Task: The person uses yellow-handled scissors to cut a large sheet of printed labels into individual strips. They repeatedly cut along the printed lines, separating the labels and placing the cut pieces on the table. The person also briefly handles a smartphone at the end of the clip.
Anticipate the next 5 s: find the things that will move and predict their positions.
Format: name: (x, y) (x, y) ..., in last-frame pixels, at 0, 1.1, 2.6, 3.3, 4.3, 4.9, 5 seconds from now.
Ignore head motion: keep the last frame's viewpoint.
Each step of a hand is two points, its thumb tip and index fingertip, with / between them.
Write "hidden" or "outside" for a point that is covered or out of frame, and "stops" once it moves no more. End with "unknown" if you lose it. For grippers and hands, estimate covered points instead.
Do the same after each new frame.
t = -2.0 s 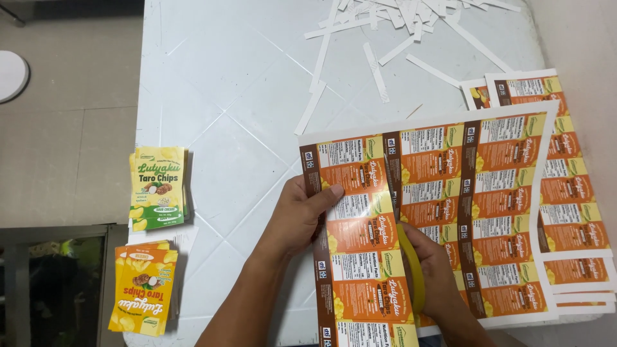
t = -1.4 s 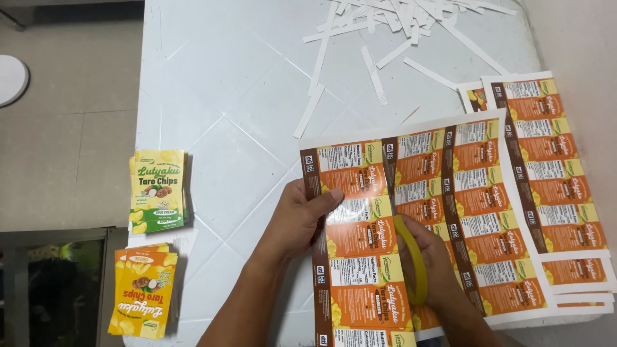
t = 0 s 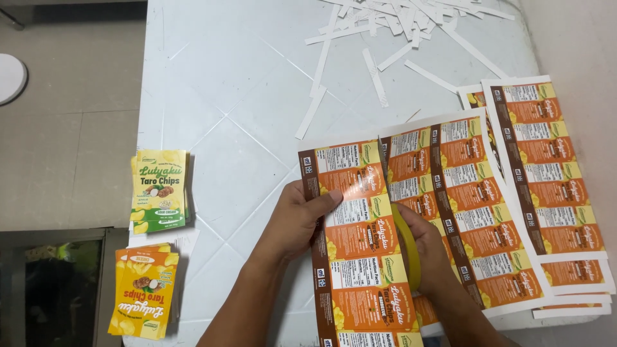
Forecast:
yellow-handled scissors: (401, 227) (393, 216) outside (589, 286) (416, 286) stops
large sheet of orange labels: (458, 214) (450, 212) (490, 232) (489, 221) (368, 120) (374, 128) (373, 126)
strip of orange labels: (357, 248) (356, 240) (545, 186) stops
left hand: (341, 194)/(349, 187) (341, 190)/(342, 187) (573, 151)/(509, 112) (432, 219)/(430, 211) (301, 124)/(302, 112) (307, 127)/(308, 117) (307, 127)/(308, 117)
right hand: (381, 231)/(369, 210) (372, 225)/(364, 197) outside (601, 295)/(554, 273) (429, 316)/(389, 271) (423, 311)/(385, 266) (424, 311)/(385, 265)

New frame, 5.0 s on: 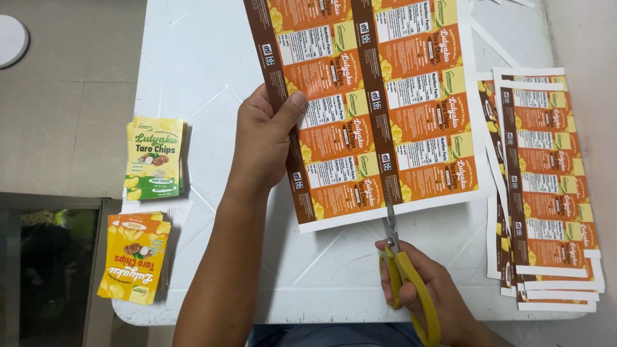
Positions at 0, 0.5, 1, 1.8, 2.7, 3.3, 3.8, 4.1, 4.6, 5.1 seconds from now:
yellow-handled scissors: (400, 262) (401, 263) (401, 265) (401, 263) (404, 262) (409, 259) (408, 258) (407, 258) (414, 258) (423, 263)
large sheet of orange labels: (371, 96) (373, 103) (373, 102) (369, 101) (377, 109) (385, 114) (385, 115) (383, 116) (381, 122) (398, 131)
left hand: (304, 95)/(306, 85) (310, 100)/(311, 89) (311, 102)/(313, 91) (307, 106)/(308, 96) (316, 118)/(320, 108) (326, 127)/(330, 119) (327, 128)/(331, 120) (326, 129)/(330, 121) (327, 134)/(333, 121) (342, 144)/(348, 134)
right hand: (408, 289)/(374, 245) (404, 285)/(376, 250) (395, 281)/(379, 252) (396, 284)/(380, 252) (398, 279)/(380, 248) (408, 275)/(389, 275) (402, 277)/(392, 276) (398, 274)/(391, 258) (411, 272)/(405, 227) (416, 267)/(390, 237)

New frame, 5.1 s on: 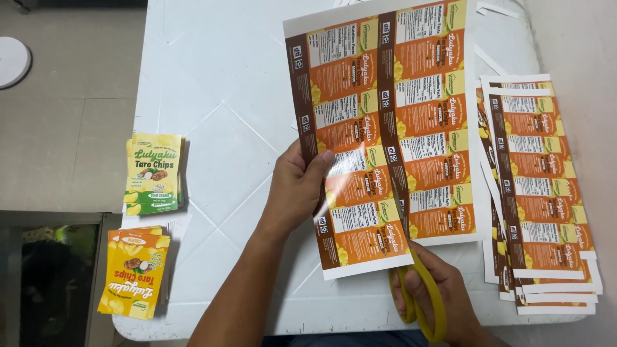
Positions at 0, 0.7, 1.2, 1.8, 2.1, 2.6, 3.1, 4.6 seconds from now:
yellow-handled scissors: (414, 265) (414, 262) (414, 259) (421, 257) stops
large sheet of orange labels: (383, 137) (379, 135) (380, 146) (385, 149) (397, 150) (404, 150) stops
left hand: (329, 151)/(335, 141) (329, 151)/(334, 142) (333, 156)/(337, 151) (339, 160)/(343, 152) (346, 164)/(350, 155) (349, 165)/(355, 153) stops
right hand: (406, 270)/(380, 241) (404, 266)/(382, 241) (390, 272)/(386, 240) (401, 262)/(384, 244) (406, 262)/(385, 240) (415, 265)/(391, 240) (409, 267)/(390, 242) (408, 259)/(392, 238)

